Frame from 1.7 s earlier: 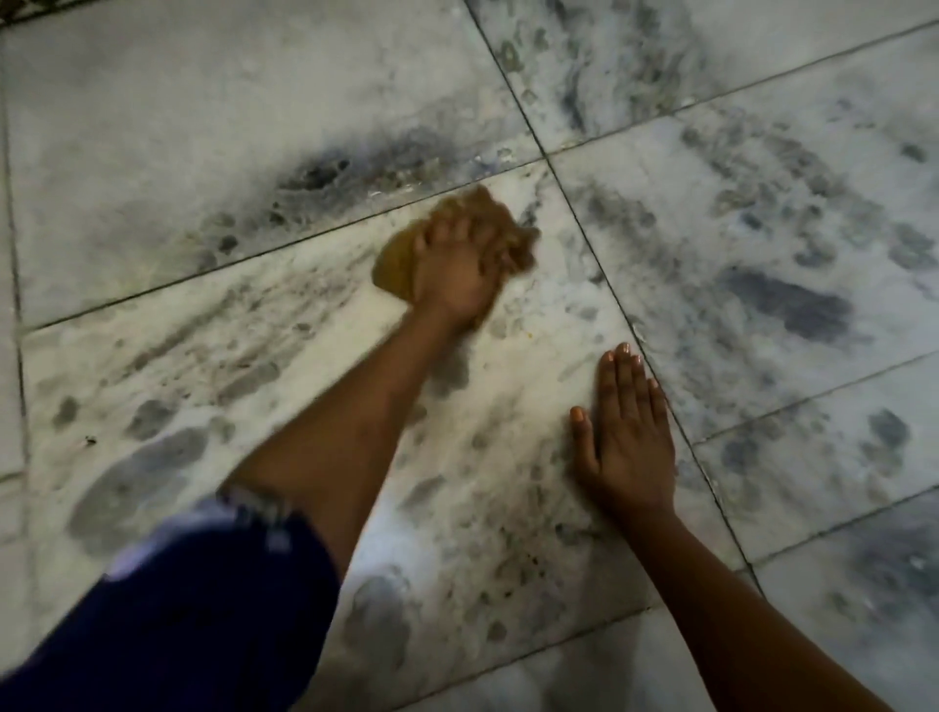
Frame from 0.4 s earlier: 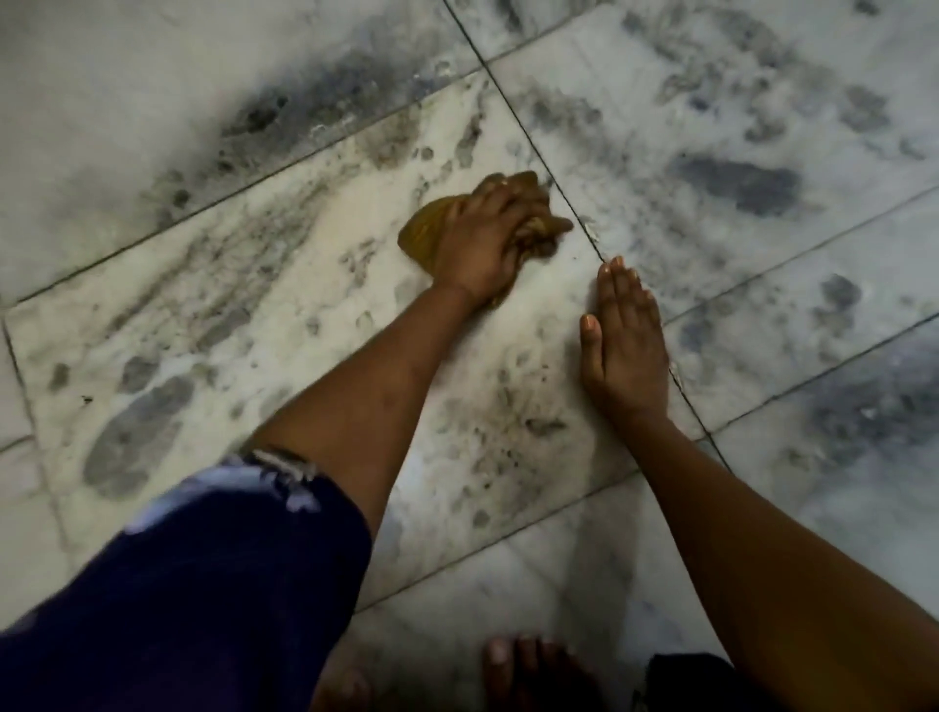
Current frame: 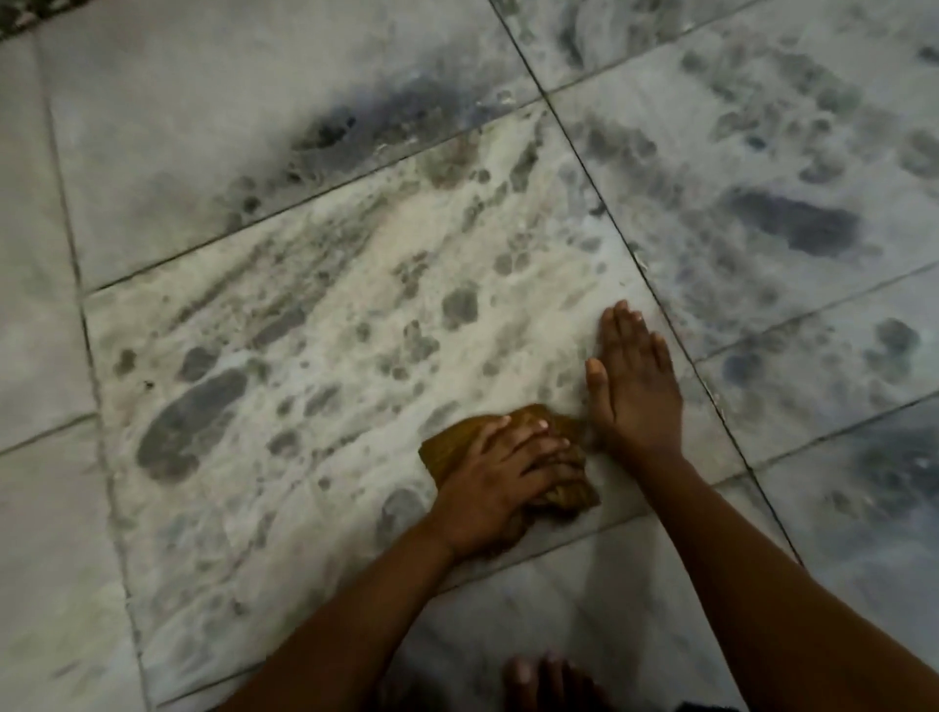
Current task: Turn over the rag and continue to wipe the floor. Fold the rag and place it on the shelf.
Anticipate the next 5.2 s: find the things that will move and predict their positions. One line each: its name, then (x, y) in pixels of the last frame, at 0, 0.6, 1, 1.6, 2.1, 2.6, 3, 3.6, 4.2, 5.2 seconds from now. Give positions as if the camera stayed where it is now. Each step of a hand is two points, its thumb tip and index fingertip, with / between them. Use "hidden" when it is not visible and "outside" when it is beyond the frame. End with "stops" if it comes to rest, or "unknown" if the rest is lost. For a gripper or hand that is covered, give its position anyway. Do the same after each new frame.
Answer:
mustard-brown patterned rag: (509, 467) (417, 344) (358, 367) (249, 523) (152, 505) (375, 539) (290, 529) (213, 461) (182, 263) hidden
left hand: (533, 500)/(573, 460) (455, 366)/(466, 335) (398, 383)/(412, 352) (296, 511)/(281, 470) (215, 487)/(205, 429) (428, 565)/(433, 509) (335, 541)/(342, 489) (155, 412)/(196, 404) (141, 217)/(152, 199) unknown
right hand: (594, 357)/(611, 310) (576, 354)/(594, 301) (500, 376)/(511, 323) (495, 381)/(511, 323) (451, 433)/(451, 375) (452, 434)/(455, 371) (455, 435)/(459, 369) (358, 369)/(373, 287) (273, 176)/(285, 118) unknown

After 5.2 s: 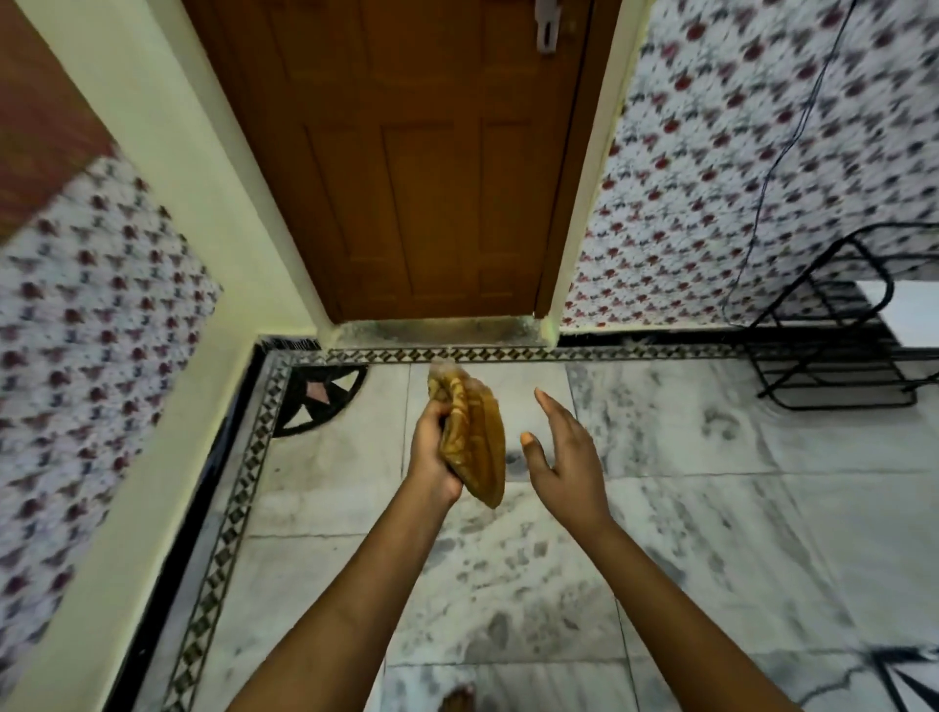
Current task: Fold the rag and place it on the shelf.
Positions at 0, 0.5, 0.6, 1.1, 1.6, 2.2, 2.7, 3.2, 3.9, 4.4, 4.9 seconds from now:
mustard-brown patterned rag: (471, 433) (553, 385) (568, 391) (669, 519) (466, 497) (480, 545) (472, 417) (488, 448) (397, 560) (506, 457) (589, 606)
left hand: (450, 398)/(477, 398) (522, 326)/(563, 332) (514, 315)/(557, 331) (483, 358)/(516, 349) (526, 361)/(523, 319) (440, 319)/(419, 261) (243, 237)/(263, 220) (330, 314)/(365, 284) (424, 325)/(428, 333) (270, 301)/(296, 317) (114, 305)/(171, 282)
right hand: (524, 430)/(534, 388) (594, 349)/(591, 330) (624, 331)/(621, 314) (622, 328)/(631, 324) (543, 324)/(526, 311) (509, 323)/(500, 325) (700, 271)/(657, 262) (680, 280)/(652, 268) (400, 447)/(430, 375) (628, 297)/(599, 318) (926, 297)/(832, 305)

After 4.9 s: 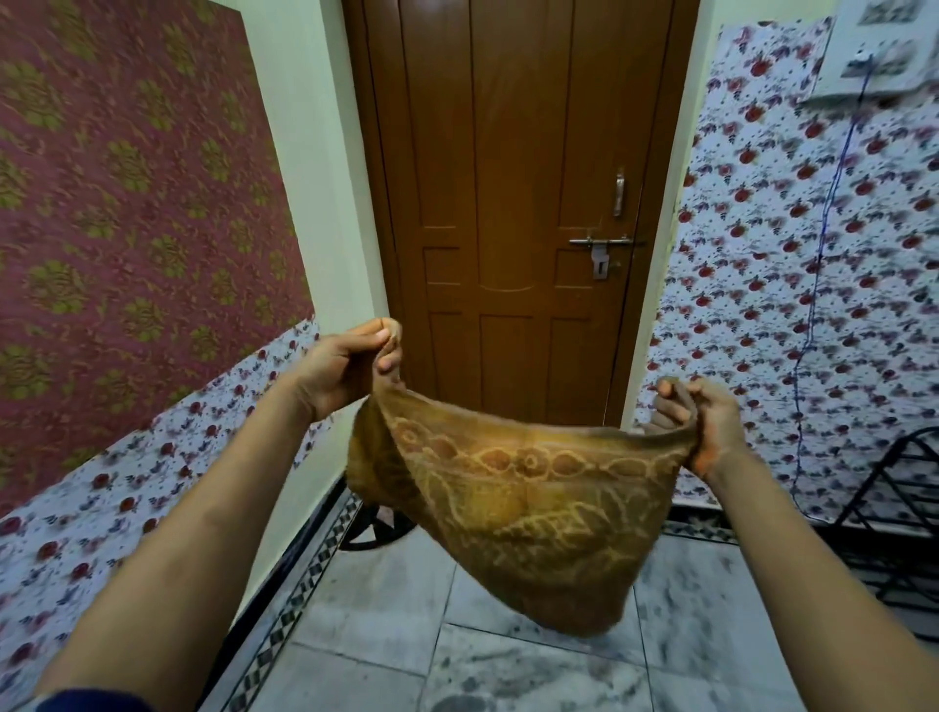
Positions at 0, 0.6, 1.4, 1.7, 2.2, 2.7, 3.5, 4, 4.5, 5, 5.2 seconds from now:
mustard-brown patterned rag: (528, 506) (503, 481) (515, 493) (492, 465) (487, 510) (471, 476) (437, 446) (487, 480) (490, 440) (497, 500) (501, 509)
left hand: (401, 339)/(400, 344) (511, 348)/(517, 350) (525, 360)/(536, 345) (505, 348)/(514, 349) (490, 369)/(502, 372) (467, 367)/(479, 368) (374, 346)/(382, 344) (378, 380)/(386, 379) (370, 358)/(379, 355) (481, 410)/(482, 402) (492, 408)/(491, 399)
right hand: (677, 382)/(663, 393) (535, 362)/(524, 364) (522, 355)/(514, 360) (528, 372)/(526, 368) (507, 380)/(496, 392) (525, 439)/(526, 431) (553, 455)/(532, 461) (569, 400)/(585, 378) (586, 371)/(589, 357) (498, 419)/(508, 406) (506, 405)/(511, 396)

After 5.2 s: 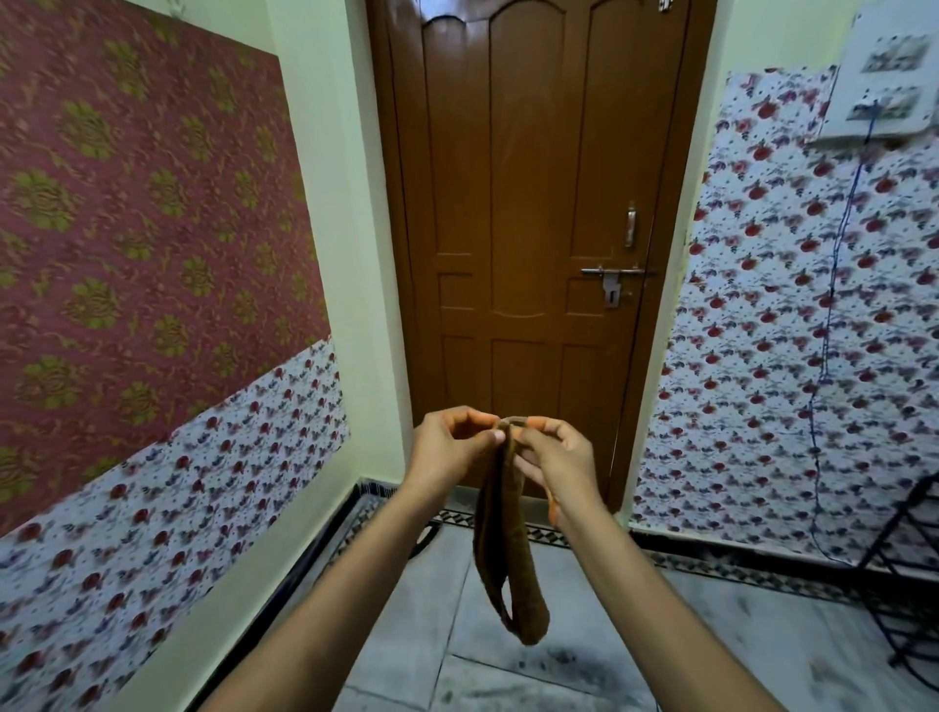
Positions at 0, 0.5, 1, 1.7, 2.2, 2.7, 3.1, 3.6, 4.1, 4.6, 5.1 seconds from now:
mustard-brown patterned rag: (508, 531) (484, 504) (540, 512) (514, 452) (479, 485) (501, 504) (507, 466) (491, 536) (506, 570) (718, 571) (937, 544)
left hand: (502, 430)/(501, 422) (471, 405)/(483, 390) (509, 439)/(505, 410) (498, 334)/(484, 318) (426, 422)/(430, 414) (518, 500)/(502, 469) (474, 443)/(478, 422) (468, 524)/(461, 520) (483, 548)/(485, 532) (687, 547)/(678, 533) (910, 519)/(892, 506)
right hand: (515, 429)/(521, 420) (519, 439)/(536, 405) (507, 419)/(512, 408) (538, 486)/(524, 472) (534, 460)/(533, 467) (526, 444)/(509, 461) (538, 462)/(513, 480) (508, 525)/(504, 527) (527, 559)/(528, 554) (739, 557)/(735, 552) outside

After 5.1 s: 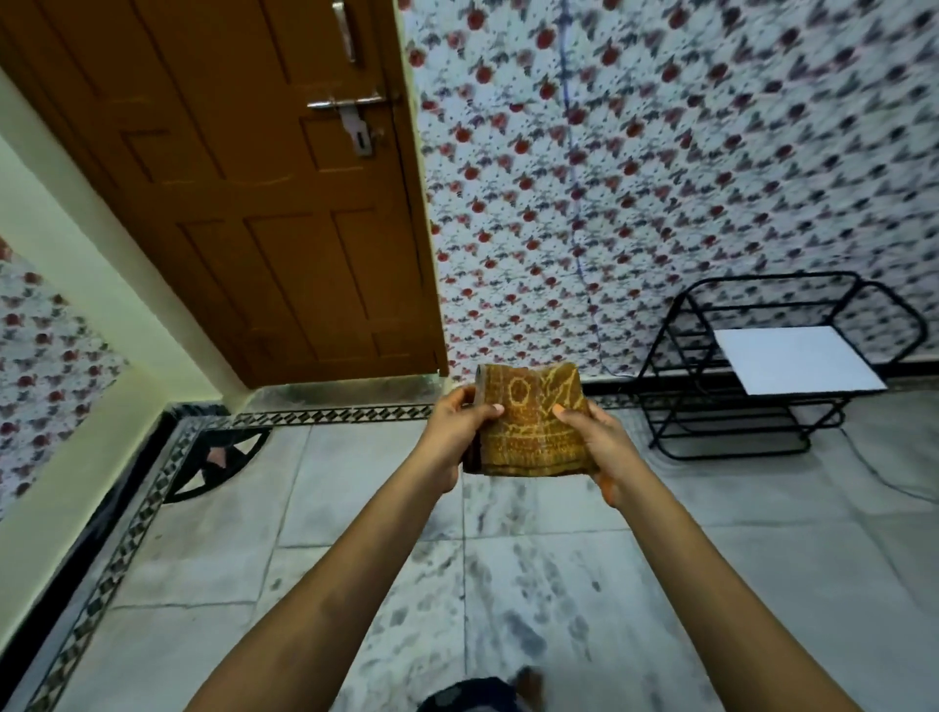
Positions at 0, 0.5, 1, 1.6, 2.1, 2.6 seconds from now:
mustard-brown patterned rag: (528, 420) (699, 322) (854, 278) (893, 283) (821, 332) (782, 348)
left hand: (499, 403)/(496, 387) (681, 301)/(671, 293) (833, 266)/(811, 263) (881, 273)/(865, 272) (805, 324)/(803, 322) (766, 340)/(758, 343)
right hand: (550, 403)/(550, 398) (722, 306)/(720, 312) (876, 265)/(873, 262) (912, 270)/(899, 274) (832, 327)/(826, 329) (794, 345)/(790, 343)

